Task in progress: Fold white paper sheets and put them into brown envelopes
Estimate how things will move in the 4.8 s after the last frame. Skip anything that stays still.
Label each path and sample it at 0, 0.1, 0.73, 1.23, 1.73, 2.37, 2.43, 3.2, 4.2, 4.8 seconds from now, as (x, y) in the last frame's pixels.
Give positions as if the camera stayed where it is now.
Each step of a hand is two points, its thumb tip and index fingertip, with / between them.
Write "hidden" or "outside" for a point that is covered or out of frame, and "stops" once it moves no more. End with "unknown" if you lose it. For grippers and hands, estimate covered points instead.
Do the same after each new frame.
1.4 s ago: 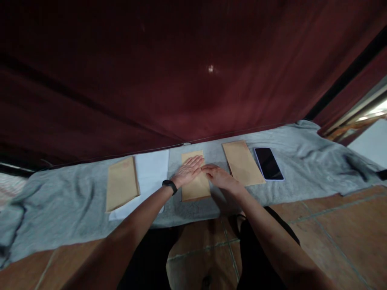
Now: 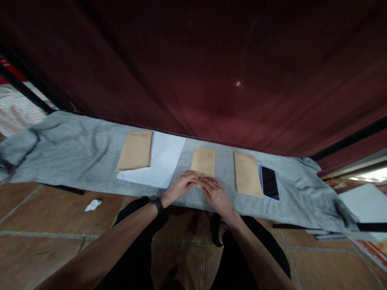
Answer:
brown envelope: (203, 167) (203, 167) (202, 167) (202, 166) (206, 162) (211, 163) (209, 164) (204, 171) stops
left hand: (195, 183)/(198, 182) (193, 182)/(197, 178) (191, 183)/(190, 178) (191, 183)/(188, 177) (199, 179)/(195, 180) (211, 181)/(208, 179) (209, 181)/(206, 181) unknown
right hand: (202, 190)/(198, 182) (196, 197)/(194, 184) (202, 202)/(206, 186) (204, 191)/(204, 187) (204, 188)/(204, 179) (211, 179)/(208, 181) (210, 182)/(206, 183) (209, 190)/(205, 192) (209, 188)/(209, 194) (222, 172)/(219, 178)

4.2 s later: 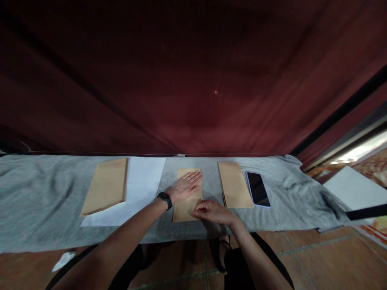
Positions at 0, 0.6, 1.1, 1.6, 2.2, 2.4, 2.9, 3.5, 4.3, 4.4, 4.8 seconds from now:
left hand: (199, 188)/(203, 178) (201, 220)/(207, 205) (199, 245)/(204, 220) (196, 242)/(201, 221) (193, 241)/(200, 223) (192, 241)/(198, 223) (189, 242)/(193, 225) (189, 241)/(195, 223) (193, 241)/(195, 222) (192, 241)/(194, 222) (192, 223)/(195, 210)
right hand: (195, 214)/(197, 220) (207, 190)/(206, 197) (206, 195)/(203, 196) (205, 202)/(201, 196) (204, 205)/(202, 197) (204, 205)/(201, 197) (180, 213)/(174, 202) (185, 182)/(181, 175) (192, 215)/(188, 197) (193, 222)/(189, 204) (201, 236)/(194, 219)

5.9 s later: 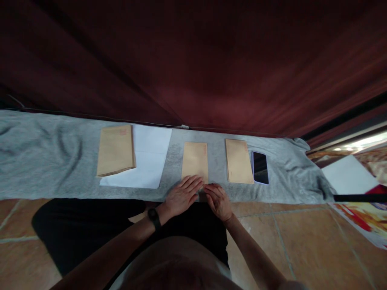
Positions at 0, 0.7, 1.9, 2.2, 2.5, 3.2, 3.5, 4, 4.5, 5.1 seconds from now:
left hand: (198, 195)/(204, 183) (192, 202)/(197, 189) (188, 201)/(190, 187) (203, 194)/(206, 180) (205, 195)/(206, 179) (191, 191)/(196, 184) (195, 191)/(197, 186) (199, 190)/(202, 186) (197, 195)/(200, 182) (196, 198)/(200, 182)
right hand: (208, 196)/(202, 189) (206, 201)/(203, 188) (204, 199)/(204, 185) (205, 198)/(204, 185) (205, 198)/(204, 185) (209, 190)/(207, 184) (209, 191)/(207, 183) (204, 195)/(204, 183) (197, 200)/(199, 185) (199, 198)/(200, 184)

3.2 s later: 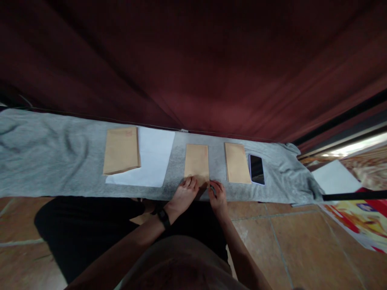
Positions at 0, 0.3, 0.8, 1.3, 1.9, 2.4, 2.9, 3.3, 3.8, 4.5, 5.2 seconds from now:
brown envelope: (197, 164) (196, 165) (196, 165) (196, 164) (197, 164) (197, 164) (196, 165) (197, 165) (196, 165) (197, 165) (195, 152)
left hand: (193, 189)/(198, 184) (197, 189)/(199, 185) (201, 189)/(204, 186) (199, 194)/(202, 182) (198, 196)/(202, 182) (197, 198)/(202, 182) (198, 198)/(204, 183) (197, 196)/(201, 183) (207, 164)/(209, 156) (199, 188)/(199, 174) (187, 163)/(193, 168)
right hand: (211, 189)/(208, 183) (210, 189)/(208, 183) (206, 193)/(206, 182) (199, 198)/(201, 184) (201, 196)/(202, 183) (203, 201)/(199, 189) (201, 208)/(194, 197) (199, 197)/(198, 183) (200, 196)/(199, 183) (208, 191)/(209, 180) (205, 181)/(203, 175)

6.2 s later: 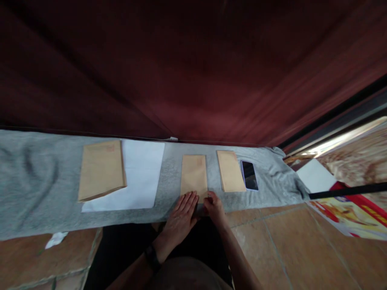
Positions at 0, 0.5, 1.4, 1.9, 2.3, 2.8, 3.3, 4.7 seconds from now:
right hand: (205, 200)/(203, 196) (191, 216)/(191, 198) (200, 214)/(200, 199) (198, 198)/(196, 184) (198, 170)/(200, 160) (193, 169)/(192, 157) (185, 177)/(182, 166) (199, 216)/(201, 200)

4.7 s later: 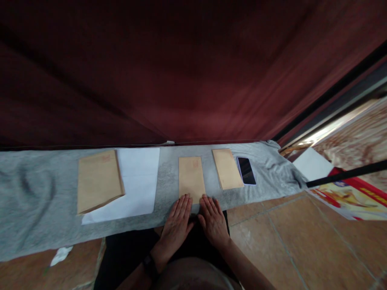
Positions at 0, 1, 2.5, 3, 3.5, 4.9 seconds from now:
brown envelope: (192, 179) (191, 178) (229, 168) (228, 167) hidden (227, 167)
left hand: (189, 218)/(192, 200) (188, 195)/(185, 186) (189, 207)/(193, 202) (189, 208)/(194, 203) (190, 208)/(194, 203) (222, 189)/(224, 184)
right hand: (199, 215)/(199, 200) (194, 209)/(199, 192) (230, 184)/(228, 191) (229, 183)/(226, 190) unknown

